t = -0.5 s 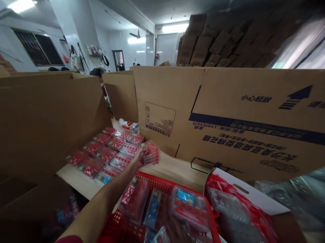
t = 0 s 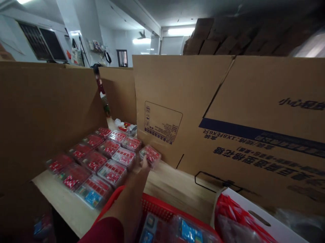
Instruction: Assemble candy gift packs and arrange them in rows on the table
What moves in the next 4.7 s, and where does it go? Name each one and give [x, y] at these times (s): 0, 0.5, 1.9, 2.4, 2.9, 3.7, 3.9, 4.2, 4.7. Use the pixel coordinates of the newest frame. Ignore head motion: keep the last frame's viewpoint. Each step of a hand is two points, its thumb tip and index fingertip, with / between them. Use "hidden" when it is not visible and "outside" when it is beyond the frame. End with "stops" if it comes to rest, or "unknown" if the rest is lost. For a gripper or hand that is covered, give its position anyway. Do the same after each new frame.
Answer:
clear candy pack with red and blue sweets: [194, 233] [194, 233] outside [165, 179] [148, 176] [148, 173] stops

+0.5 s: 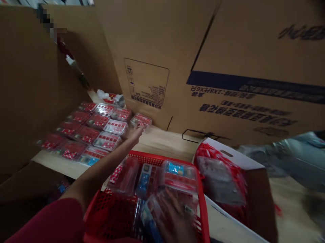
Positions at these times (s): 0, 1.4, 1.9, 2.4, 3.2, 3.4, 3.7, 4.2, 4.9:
clear candy pack with red and blue sweets: [179, 177] [180, 180] [155, 140] [141, 141] stops
clear candy pack with red and blue sweets: [158, 217] [150, 214] [150, 214] [150, 214] [148, 197] [152, 194] [152, 195] [152, 191] [152, 191]
clear candy pack with red sweets: hidden hidden hidden hidden hidden hidden hidden [176, 201] [183, 205]
left hand: [146, 132]/[145, 131] [169, 184]/[172, 175] [144, 140]/[143, 135] [116, 181]/[113, 170] [149, 206]/[142, 193] [153, 203]/[143, 188] [152, 201]/[141, 184] [189, 205]/[184, 181] [186, 203]/[185, 188]
right hand: [162, 220]/[159, 199] [194, 191]/[189, 177] [159, 142]/[159, 135] [145, 139]/[152, 134] [163, 193]/[163, 194] [171, 168]/[169, 172] [211, 144]/[203, 138] [211, 229]/[204, 221] [198, 190]/[191, 185]

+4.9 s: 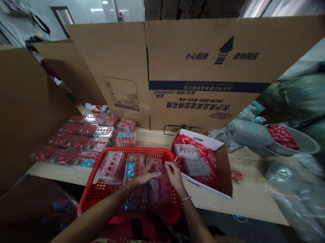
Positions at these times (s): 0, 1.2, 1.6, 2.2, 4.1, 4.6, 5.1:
clear candy pack with red sweets: [157, 177] [185, 165] [236, 237] [245, 198] [254, 190] [252, 190] [265, 187]
clear plastic bag of green-wrapped sweets: [297, 196] [297, 196] [297, 196] [297, 196] outside outside outside
left hand: [158, 174]/[159, 165] [153, 166]/[148, 158] unknown
right hand: [167, 164]/[164, 163] [194, 172]/[194, 166] outside [258, 203]/[257, 202] outside outside outside

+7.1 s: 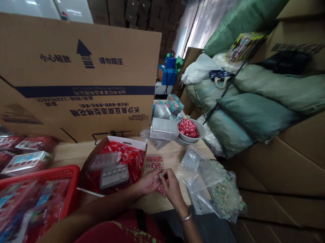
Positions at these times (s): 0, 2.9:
right hand: [162, 177]/[161, 176] [152, 186]/[151, 184]

